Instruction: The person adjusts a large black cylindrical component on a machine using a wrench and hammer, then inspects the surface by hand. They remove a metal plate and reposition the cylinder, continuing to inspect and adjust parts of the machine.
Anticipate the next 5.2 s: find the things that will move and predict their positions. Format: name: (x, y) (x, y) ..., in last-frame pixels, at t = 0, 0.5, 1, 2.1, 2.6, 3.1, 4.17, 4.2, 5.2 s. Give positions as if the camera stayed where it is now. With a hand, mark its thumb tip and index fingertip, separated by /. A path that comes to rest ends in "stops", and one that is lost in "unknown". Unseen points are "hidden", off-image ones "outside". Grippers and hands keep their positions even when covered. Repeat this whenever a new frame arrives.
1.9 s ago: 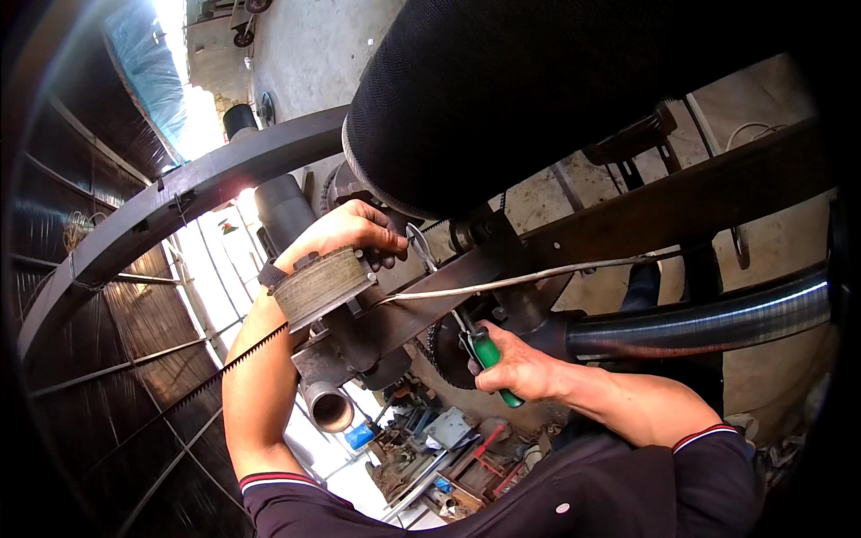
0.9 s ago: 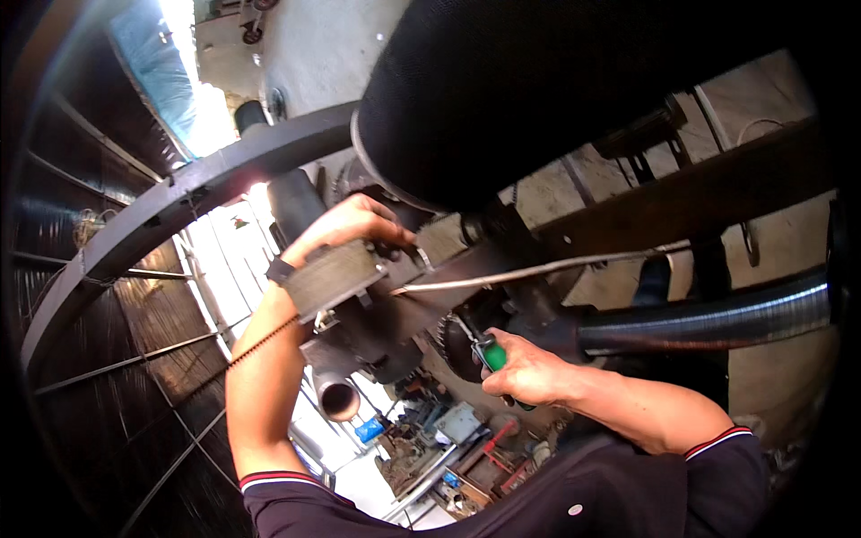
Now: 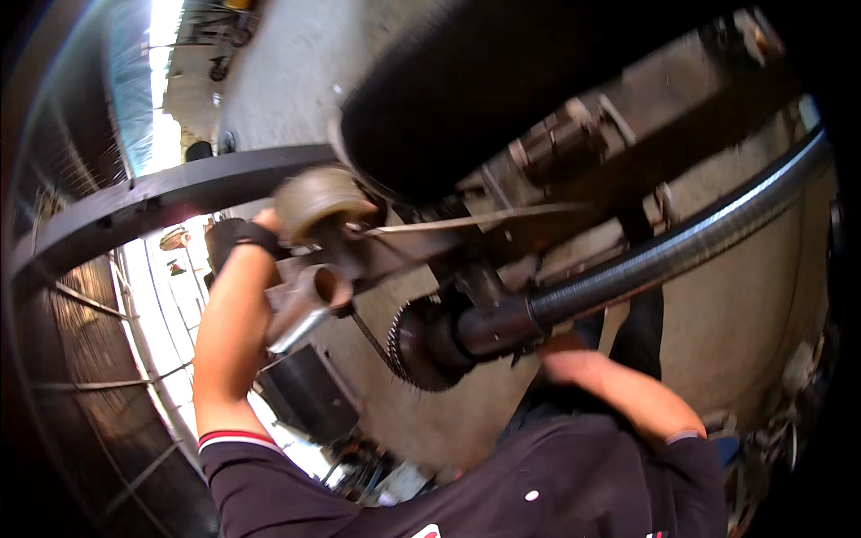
sliding guide arm with pulley and tube handle: (343, 262) (317, 295) (400, 246) (418, 244) (420, 239) (421, 237) (319, 220) (315, 217) (405, 326)
left hand: (343, 238)/(371, 209) (365, 165)/(385, 171) (402, 311)/(419, 295) (398, 286)/(418, 275) (408, 285)/(427, 271) (419, 271)/(447, 243) (337, 282)/(294, 221) (333, 280)/(288, 218) (386, 355)/(308, 262)
right hand: (546, 365)/(537, 357) (310, 272)/(281, 223) (344, 310)/(293, 211) (323, 313)/(315, 192) (320, 298)/(310, 190) (321, 299)/(298, 207) (305, 293)/(255, 265) (302, 301)/(257, 274) unknown

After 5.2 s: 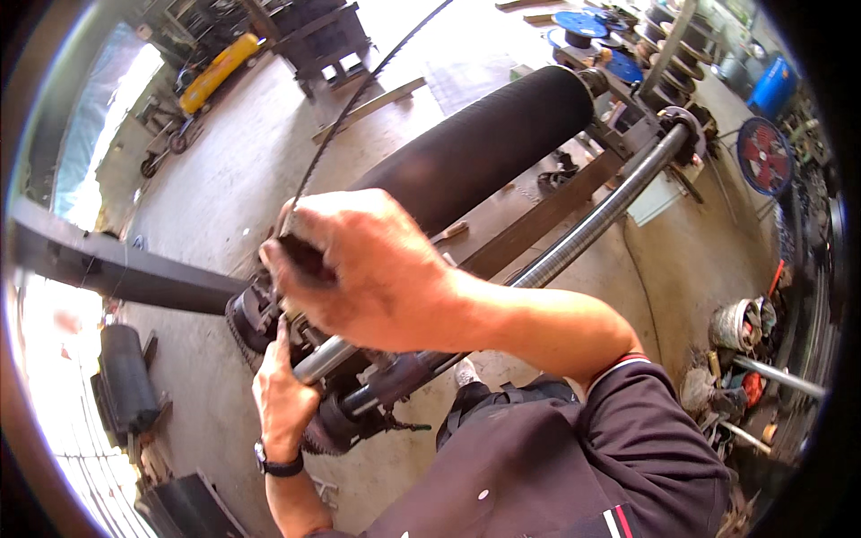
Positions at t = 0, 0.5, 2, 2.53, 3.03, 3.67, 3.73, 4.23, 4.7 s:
sliding guide arm with pulley and tube handle: (323, 354) (454, 315) (516, 219) (545, 176) (656, 124) (661, 70) (635, 96) (644, 69) (644, 69)
thin serrated wire: (347, 110) (576, 110) (674, 54) hidden hidden hidden hidden outside outside
left hand: (310, 376)/(282, 318) (431, 351)/(394, 283) (492, 256)/(466, 218) (518, 212)/(515, 197) (636, 149)/(633, 134) (631, 77)/(627, 71) (624, 76)/(619, 69) outside unknown
right hand: (271, 250)/(307, 250) (542, 234)/(565, 227) (635, 136)/(632, 125) unknown

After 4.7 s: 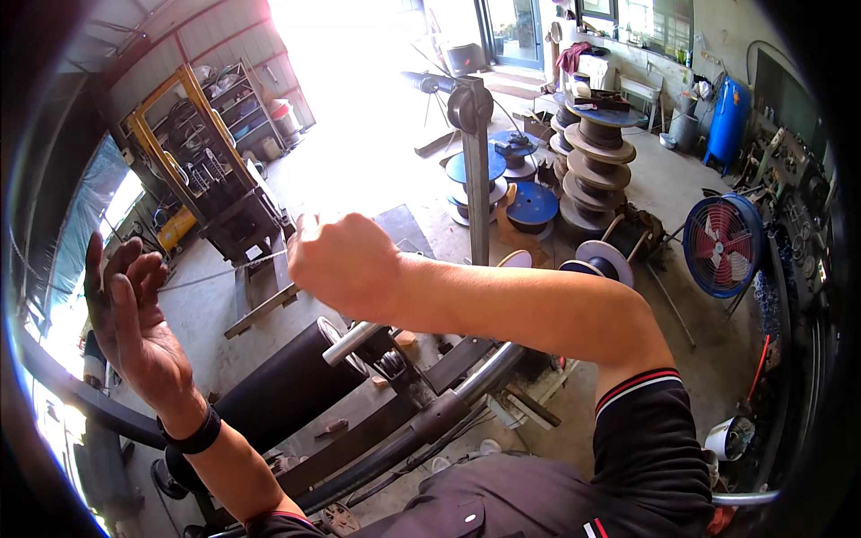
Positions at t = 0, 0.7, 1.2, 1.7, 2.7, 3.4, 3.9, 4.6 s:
large black ribbed roller: (276, 393) (276, 393) (276, 393) (276, 393) (237, 412) (238, 392) (241, 379) (245, 388)
thin serrated wire: (229, 272) (215, 309) (262, 259) (343, 288) hidden hidden hidden hidden
left hand: (105, 288)/(103, 237) (96, 294)/(92, 263) (166, 308)/(177, 290) (324, 374)/(332, 365) (314, 417)/(280, 393) (315, 415)/(291, 389) (279, 412)/(254, 394) (273, 404)/(252, 387)
right hand: (323, 260)/(324, 254) (288, 309)/(288, 297) (342, 237)/(340, 228) (464, 160)/(464, 152) (525, 160)/(498, 135) (312, 370)/(303, 350) (304, 355)/(307, 337) (304, 352)/(305, 333)

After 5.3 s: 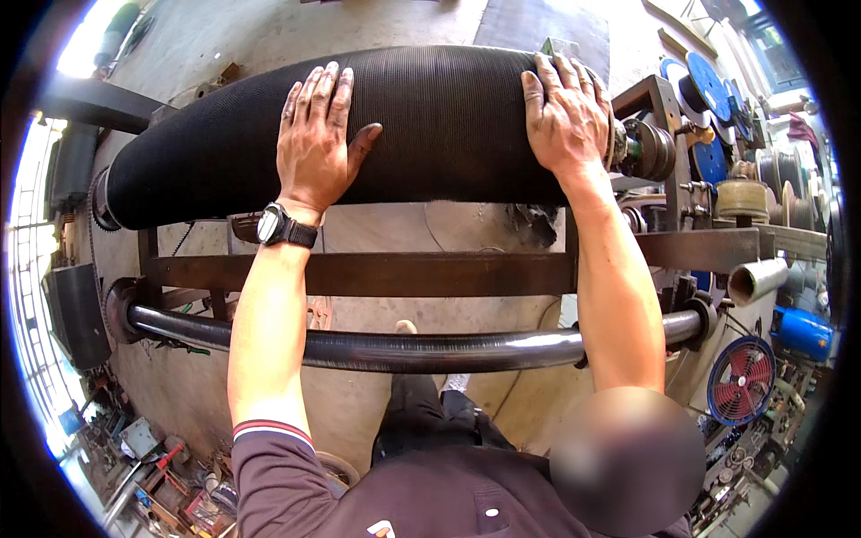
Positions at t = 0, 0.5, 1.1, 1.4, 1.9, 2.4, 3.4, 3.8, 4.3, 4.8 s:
large black ribbed roller: (377, 128) (373, 127) (360, 127) (368, 125) (376, 126) (374, 124) (352, 124) (350, 127) (359, 127) (360, 134)
left hand: (380, 122)/(350, 69) (378, 108)/(353, 59) (379, 73)/(362, 43) (448, 148)/(435, 55) (453, 203)/(446, 104) (444, 178)/(433, 74) (379, 141)/(341, 84) (373, 137)/(337, 83) (366, 128)/(335, 76) (364, 117)/(336, 70)
right hand: (530, 79)/(544, 53) (530, 65)/(543, 45) (535, 60)/(524, 39) (547, 63)/(531, 41) (527, 49)/(525, 37) (543, 63)/(525, 35) (537, 52)/(541, 42) (550, 100)/(569, 69) (547, 94)/(564, 65) (547, 86)/(565, 58)

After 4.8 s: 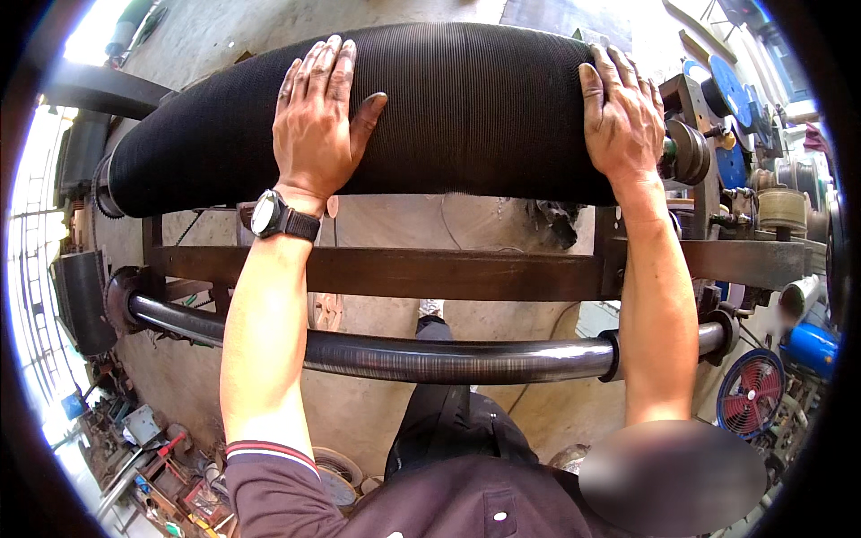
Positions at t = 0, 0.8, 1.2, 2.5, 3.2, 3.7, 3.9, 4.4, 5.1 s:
large black ribbed roller: (377, 113) (382, 110) (386, 103) (359, 98) (355, 88) (352, 94) (364, 94) (385, 91) (380, 86)
left hand: (381, 95)/(352, 44) (449, 202)/(484, 150) (469, 180)/(473, 99) (505, 158)/(452, 41) (474, 117)/(429, 51) (496, 128)/(488, 42) (481, 120)/(480, 47) (484, 96)/(463, 22) (477, 133)/(468, 58)

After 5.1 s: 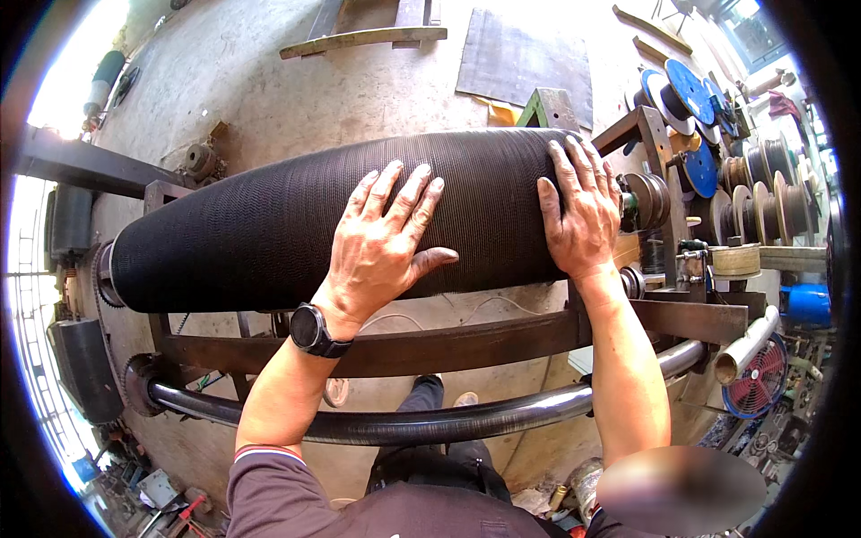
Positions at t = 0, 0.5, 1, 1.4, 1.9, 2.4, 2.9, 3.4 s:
large black ribbed roller: (363, 219) (362, 228) (371, 237) (364, 238) (361, 233) (357, 226) (364, 228) (349, 224)
left hand: (452, 255)/(437, 185) (436, 241)/(395, 169) (417, 207)/(386, 154) (415, 201)/(380, 149) (417, 201)/(382, 146) (412, 171)/(381, 122) (393, 147)/(382, 115) (429, 257)/(414, 201)
right hand: (543, 182)/(560, 146) (546, 180)/(561, 144) (540, 168)/(555, 130) (539, 164)/(554, 127) (543, 158)/(557, 122) (547, 143)/(540, 111) (518, 176)/(538, 129) (521, 150)/(532, 113)

